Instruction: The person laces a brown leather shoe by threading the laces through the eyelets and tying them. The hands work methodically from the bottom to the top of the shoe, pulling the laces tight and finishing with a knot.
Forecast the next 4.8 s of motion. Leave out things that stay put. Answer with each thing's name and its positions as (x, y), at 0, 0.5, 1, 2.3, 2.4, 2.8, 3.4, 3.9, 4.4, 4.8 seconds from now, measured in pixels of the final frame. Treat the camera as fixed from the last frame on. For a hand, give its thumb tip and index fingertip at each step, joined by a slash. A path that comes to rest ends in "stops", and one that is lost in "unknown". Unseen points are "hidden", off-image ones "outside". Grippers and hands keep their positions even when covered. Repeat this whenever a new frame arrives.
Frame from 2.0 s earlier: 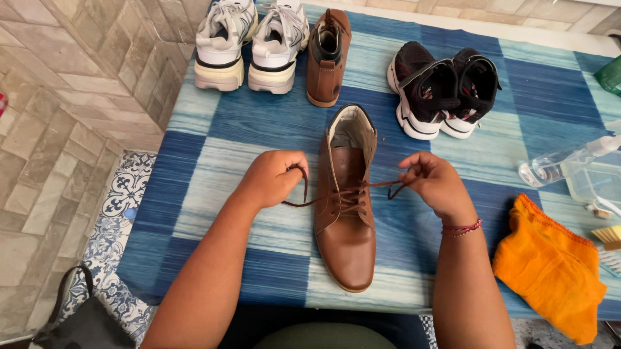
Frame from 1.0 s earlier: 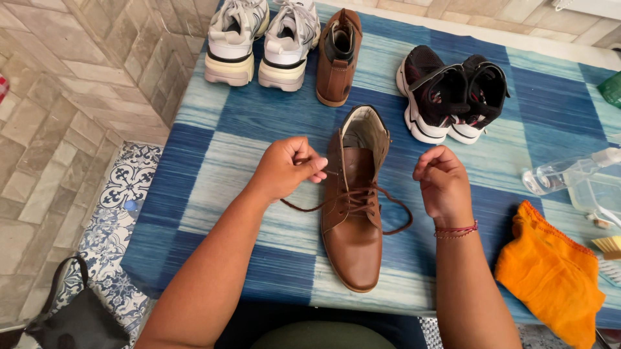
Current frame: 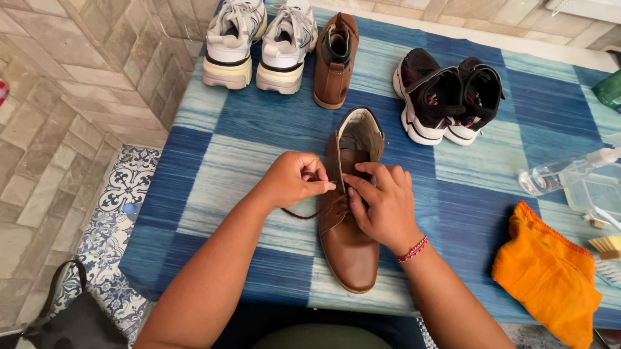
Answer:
brown shoelace: (340, 204) (338, 204) (338, 204) (359, 194) (359, 195) (359, 200) (356, 198) (364, 193) (362, 203) (364, 196)
left hand: (328, 189)/(304, 184) (330, 188)/(308, 183) (337, 189)/(317, 183) (354, 182)/(350, 181) (355, 185)/(354, 185) (359, 191)/(358, 174) (356, 187)/(354, 189) (352, 183)/(345, 182) (357, 188)/(352, 186) (353, 184)/(345, 183)
right hand: (352, 189)/(345, 178) (352, 187)/(344, 178) (350, 188)/(344, 176) (383, 184)/(379, 180) (357, 195)/(362, 174) (365, 187)/(363, 182) (351, 196)/(353, 178) (391, 185)/(385, 182) (355, 195)/(354, 188) (372, 193)/(375, 181)

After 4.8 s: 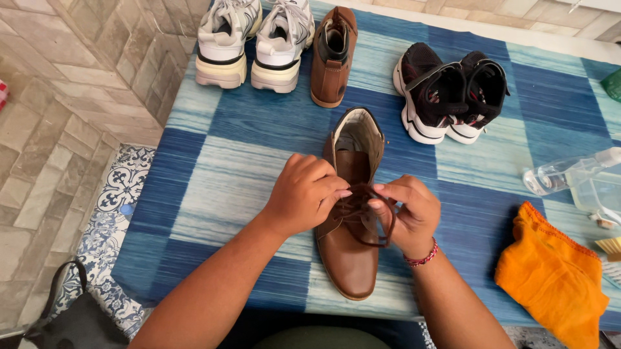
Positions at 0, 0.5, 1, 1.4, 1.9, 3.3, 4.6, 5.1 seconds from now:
left hand: (351, 189)/(343, 188) (354, 196)/(349, 182) (349, 190)/(343, 192) (352, 223)/(349, 180) (351, 229)/(340, 184) (348, 202)/(341, 182) (346, 194)/(347, 183) (341, 235)/(328, 221)
right hand: (371, 199)/(375, 186) (367, 196)/(362, 189) (350, 201)/(351, 186) (364, 192)/(361, 188) (374, 188)/(370, 185) (427, 159)/(434, 166) (425, 161)/(416, 189) (362, 217)/(362, 215)

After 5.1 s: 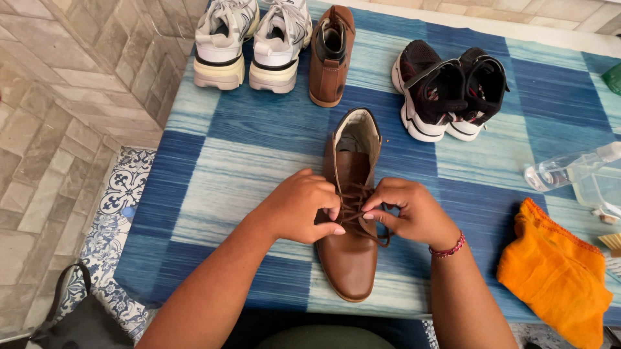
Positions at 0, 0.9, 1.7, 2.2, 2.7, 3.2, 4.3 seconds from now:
left hand: (343, 233)/(329, 219) (338, 217)/(329, 218) (337, 220)/(331, 213) (341, 209)/(329, 209) (337, 210)/(333, 206) (342, 202)/(335, 202) (342, 192)/(336, 197)
right hand: (363, 215)/(364, 213) (363, 213)/(363, 212) (366, 222)/(365, 219) (366, 222)/(365, 220) (364, 211)/(360, 212) (360, 203)/(359, 208) (364, 197)/(364, 200)

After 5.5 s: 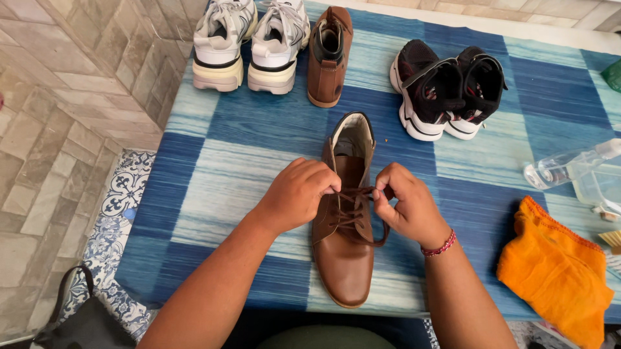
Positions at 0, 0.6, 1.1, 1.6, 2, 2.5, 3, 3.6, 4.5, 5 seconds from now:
brown shoelace: (353, 204) (353, 206) (358, 202) (366, 202) (365, 202) (356, 204) (349, 195) (347, 195) (348, 194) (351, 200)
left hand: (338, 186)/(336, 191) (340, 192)/(327, 191) (343, 188)/(332, 190) (355, 203)/(354, 191) (356, 195)/(348, 200) (345, 185)/(344, 188) (292, 155)/(292, 165) (239, 127)/(258, 144) (247, 126)/(214, 128) (331, 176)/(325, 140)
right hand: (373, 192)/(379, 189) (365, 197)/(367, 191) (393, 179)/(389, 184) (394, 179)/(391, 184) (392, 176)/(390, 181) (374, 181)/(362, 173) (389, 172)/(378, 168) (463, 145)/(457, 141) (556, 155)/(556, 155) (421, 159)/(421, 150)

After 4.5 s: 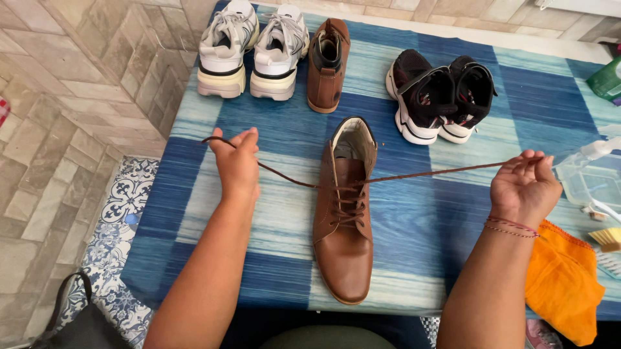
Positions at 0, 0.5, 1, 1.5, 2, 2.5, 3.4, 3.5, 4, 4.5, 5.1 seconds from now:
brown shoelace: (348, 196) (351, 201) (356, 206) (359, 207) (358, 203) (353, 195) (355, 201) (355, 201) (352, 198) stops
left hand: (251, 130)/(218, 132) (333, 175)/(326, 141) (347, 188)/(362, 182) (358, 182)/(360, 178) (353, 180)/(351, 184) (273, 149)/(280, 150) (348, 199)/(344, 190) (346, 198)/(340, 197) (320, 167)/(323, 174) (283, 142)/(288, 149) (337, 182)/(324, 178)
right hand: (545, 157)/(545, 157) (418, 161)/(418, 152) (374, 193)/(377, 190) (365, 188)/(368, 186) (370, 181)/(360, 177) (376, 179)/(367, 179) (380, 178)/(369, 179) (379, 177)/(369, 179) (380, 178)/(371, 181) (380, 178)/(371, 182) (378, 178)/(360, 173)

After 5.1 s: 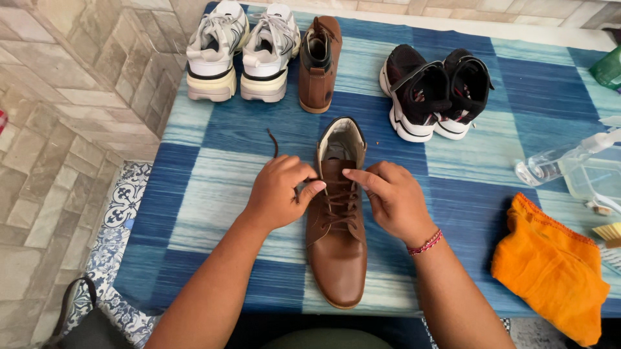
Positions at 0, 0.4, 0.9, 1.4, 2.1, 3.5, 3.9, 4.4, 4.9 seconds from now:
brown shoelace: (339, 200) (338, 200) (338, 199) (339, 200) (338, 199) (320, 185) (319, 189) (337, 195) (340, 196)
left hand: (325, 184)/(313, 179) (319, 187)/(317, 193) (303, 161)/(295, 163) (335, 216)/(316, 210) (313, 185)/(311, 178) (207, 129)/(229, 145) (209, 129)/(232, 146) (210, 130)/(230, 144) (263, 148)/(265, 143)
right hand: (367, 178)/(348, 173) (366, 179)/(349, 176) (365, 179)/(349, 177) (363, 179)/(346, 175) (362, 181)/(346, 174) (328, 211)/(339, 190) (323, 213)/(331, 168) (420, 164)/(445, 126) (444, 150)/(446, 151)

